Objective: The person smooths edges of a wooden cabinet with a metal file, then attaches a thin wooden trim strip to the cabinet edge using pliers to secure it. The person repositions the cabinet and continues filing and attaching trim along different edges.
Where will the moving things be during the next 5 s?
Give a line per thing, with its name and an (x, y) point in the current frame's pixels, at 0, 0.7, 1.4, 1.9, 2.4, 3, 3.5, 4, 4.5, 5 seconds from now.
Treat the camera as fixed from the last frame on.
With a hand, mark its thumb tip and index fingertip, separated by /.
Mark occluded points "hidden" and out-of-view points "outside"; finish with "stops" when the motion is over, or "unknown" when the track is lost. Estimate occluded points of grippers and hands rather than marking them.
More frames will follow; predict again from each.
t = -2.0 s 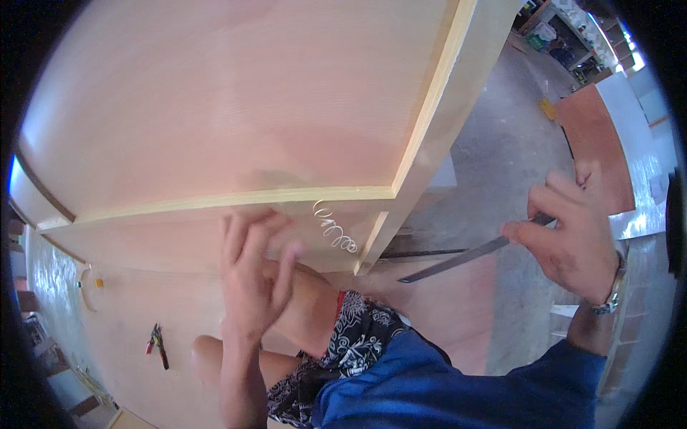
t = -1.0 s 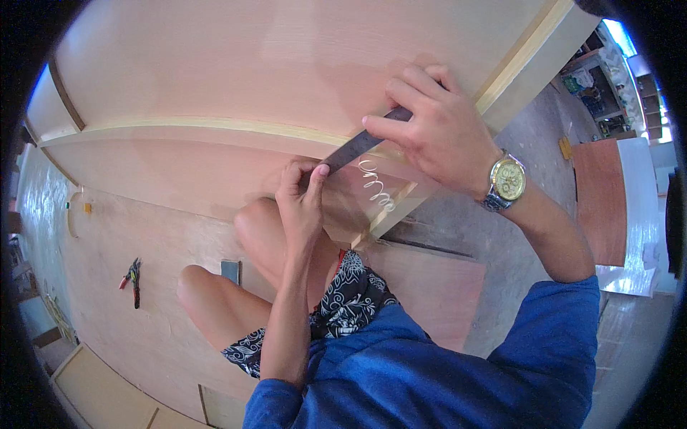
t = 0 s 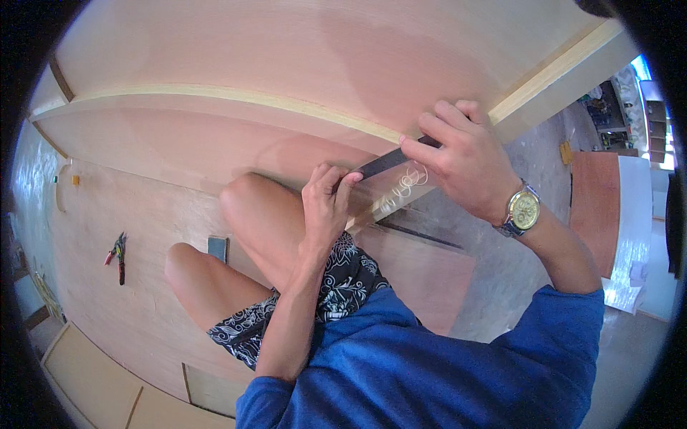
steel ruler: (406, 153) (412, 139) (394, 161) (392, 159) (388, 158) (396, 159) (365, 132) (432, 36) (486, 72) (454, 102)
curly trim shaving: (403, 187) (403, 187) (403, 187) (403, 187) (403, 187) (403, 187) (403, 187) (434, 187) (449, 266) hidden
left hand: (357, 174)/(350, 175) (365, 165)/(361, 165) (357, 184)/(347, 188) (358, 187)/(353, 191) (361, 191)/(356, 195) (370, 193)/(363, 199) (306, 175)/(298, 173) (402, 178)/(403, 167) (419, 270)/(420, 260) (395, 173)/(401, 165)
right hand: (421, 160)/(412, 145) (437, 140)/(427, 130) (416, 167)/(398, 155) (409, 169)/(388, 154) (406, 160)/(379, 150) (408, 157)/(379, 151) (398, 132)/(361, 101) (511, 94)/(518, 65) (543, 146)/(543, 113) (532, 215)/(516, 206)

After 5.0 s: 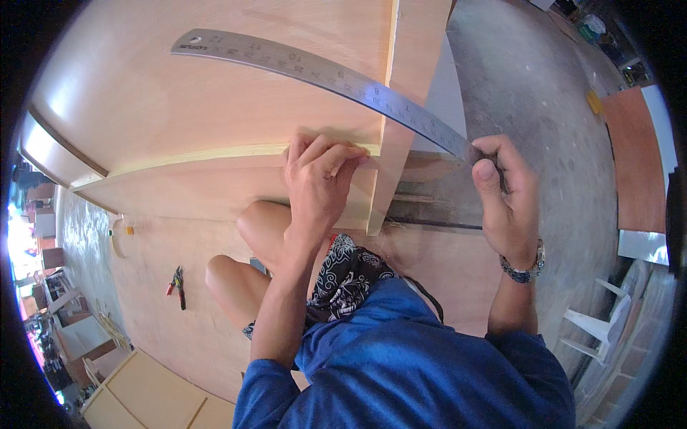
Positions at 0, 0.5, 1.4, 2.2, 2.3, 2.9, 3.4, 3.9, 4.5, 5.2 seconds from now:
steel ruler: (349, 85) (336, 95) (361, 131) (355, 137) (362, 138) (353, 141) (372, 148) (364, 147) (439, 224) (475, 219)
left hand: (358, 161)/(359, 152) (389, 152)/(368, 149) (326, 215)/(287, 212) (332, 169)/(329, 176) (341, 172)/(337, 178) (329, 175)/(324, 183) (355, 180)/(351, 185) (349, 184)/(348, 185) (378, 173)/(368, 159) (409, 150)/(404, 142)
right hand: (473, 158)/(472, 155) (442, 166)/(446, 157) (409, 125)/(422, 99) (362, 135)/(358, 125) (365, 136)/(363, 131) (364, 146)/(358, 133) (380, 150)/(378, 140) (370, 149)/(365, 139) (468, 211)/(473, 198) (503, 223)/(512, 215)

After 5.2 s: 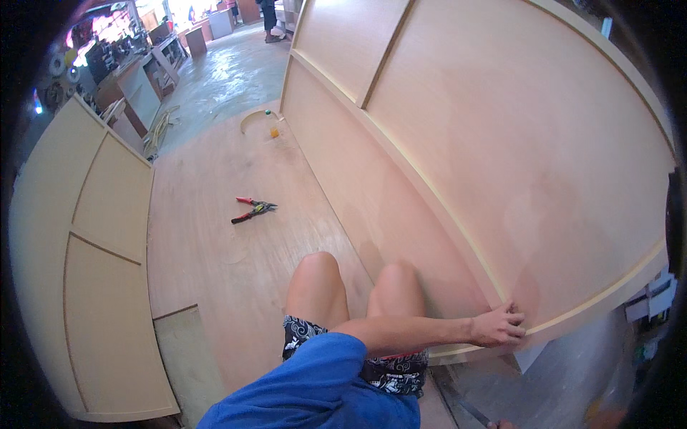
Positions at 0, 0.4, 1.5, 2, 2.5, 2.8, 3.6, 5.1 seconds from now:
steel ruler: (474, 412) (478, 395) hidden hidden hidden hidden (474, 399) (356, 27)
left hand: (506, 346)/(510, 340) (497, 372)/(506, 363) (367, 112)/(351, 105) (368, 113)/(349, 103) (372, 78)/(369, 79) (378, 27)/(378, 32) (133, 416)/(135, 422) (270, 67)/(272, 76)
right hand: (488, 426)/(494, 427) (493, 406)/(500, 407) (420, 369)/(428, 373) (412, 319)/(422, 322) (414, 313)/(425, 316) (410, 317)/(420, 321) outside/(481, 418) (344, 25)/(355, 21)

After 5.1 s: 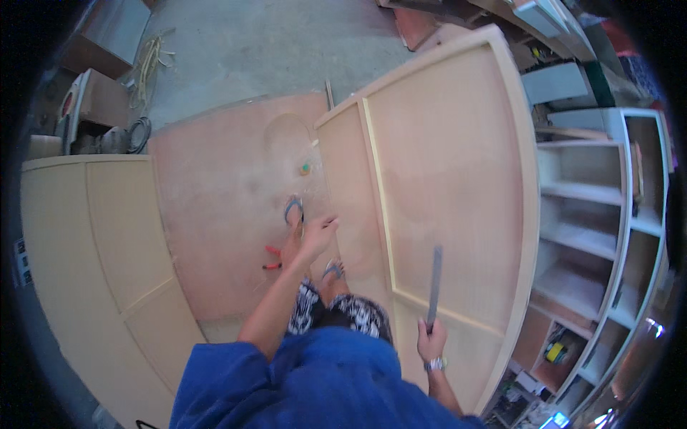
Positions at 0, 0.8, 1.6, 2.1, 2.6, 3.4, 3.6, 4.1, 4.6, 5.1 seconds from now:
steel ruler: (434, 295) (413, 167) (370, 99) (383, 97) (381, 96) (383, 103) stops
left hand: (337, 220)/(335, 216) (384, 173)/(369, 155) (337, 312)/(328, 315) (365, 86)/(361, 86) (364, 88)/(356, 90) (366, 94)/(359, 87) (373, 93)/(366, 81) (374, 89)/(369, 85) (373, 92)/(370, 87) (372, 95)/(368, 86)
right hand: (420, 319)/(426, 328) (424, 192)/(427, 179) (381, 106)/(376, 97) (383, 101)/(380, 93) (378, 99)/(381, 94) (378, 106)/(386, 101) (382, 114)/(381, 103) (382, 112)/(376, 99) stops

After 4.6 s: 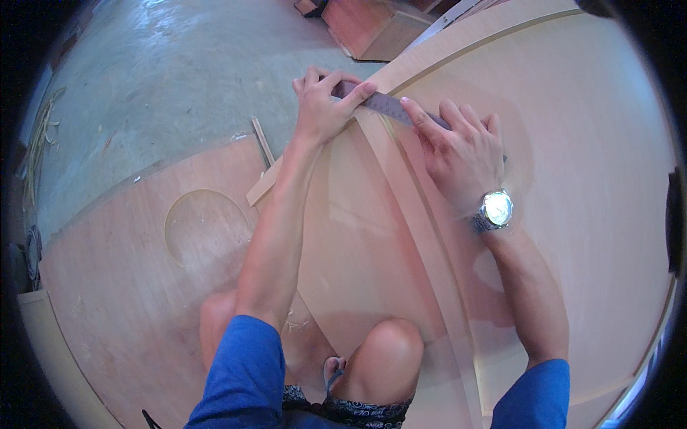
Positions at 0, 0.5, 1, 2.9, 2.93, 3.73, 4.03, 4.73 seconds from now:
steel ruler: (411, 115) (410, 117) (411, 125) (407, 147) (407, 150) (431, 217) (409, 146) (409, 146)
left hand: (376, 90)/(358, 85) (375, 96)/(353, 83) (377, 101)/(333, 71) (359, 125)/(302, 89) (359, 127)/(302, 91) (378, 196)/(348, 163) (367, 144)/(342, 123) (364, 142)/(339, 129)
right hand: (425, 129)/(407, 100) (425, 130)/(403, 99) (421, 140)/(404, 106) (418, 160)/(409, 142) (419, 162)/(410, 144) (446, 233)/(433, 212) (427, 155)/(414, 141) (427, 158)/(421, 136)

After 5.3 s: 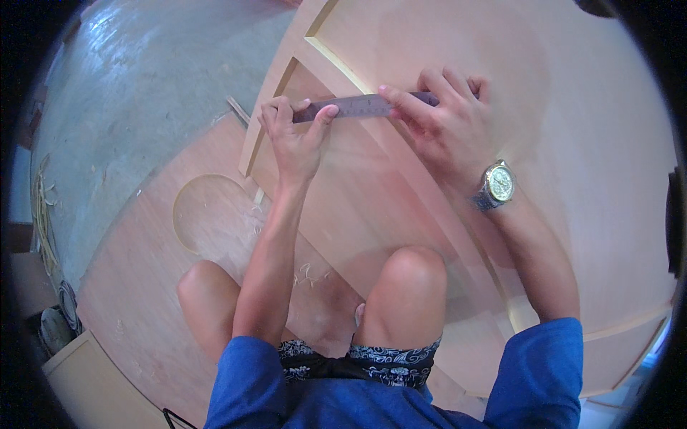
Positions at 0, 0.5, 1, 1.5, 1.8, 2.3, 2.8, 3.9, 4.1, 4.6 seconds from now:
steel ruler: (381, 104) (397, 107) (425, 163) (366, 77) (381, 94) (355, 68) (384, 95) (396, 112) (405, 125) (402, 114)
left hand: (337, 110)/(308, 107) (353, 117)/(319, 111) (383, 165)/(347, 156) (325, 94)/(301, 92) (338, 112)/(308, 111) (318, 91)/(290, 93) (344, 113)/(313, 110) (350, 121)/(322, 124) (358, 125)/(327, 127) (357, 124)/(327, 126)
right hand: (396, 114)/(388, 94) (410, 115)/(398, 92) (448, 168)/(433, 141) (379, 78)/(362, 63) (396, 98)/(378, 81) (366, 68)/(351, 59) (399, 97)/(383, 82) (408, 122)/(398, 104) (416, 129)/(405, 112) (420, 122)/(404, 104)

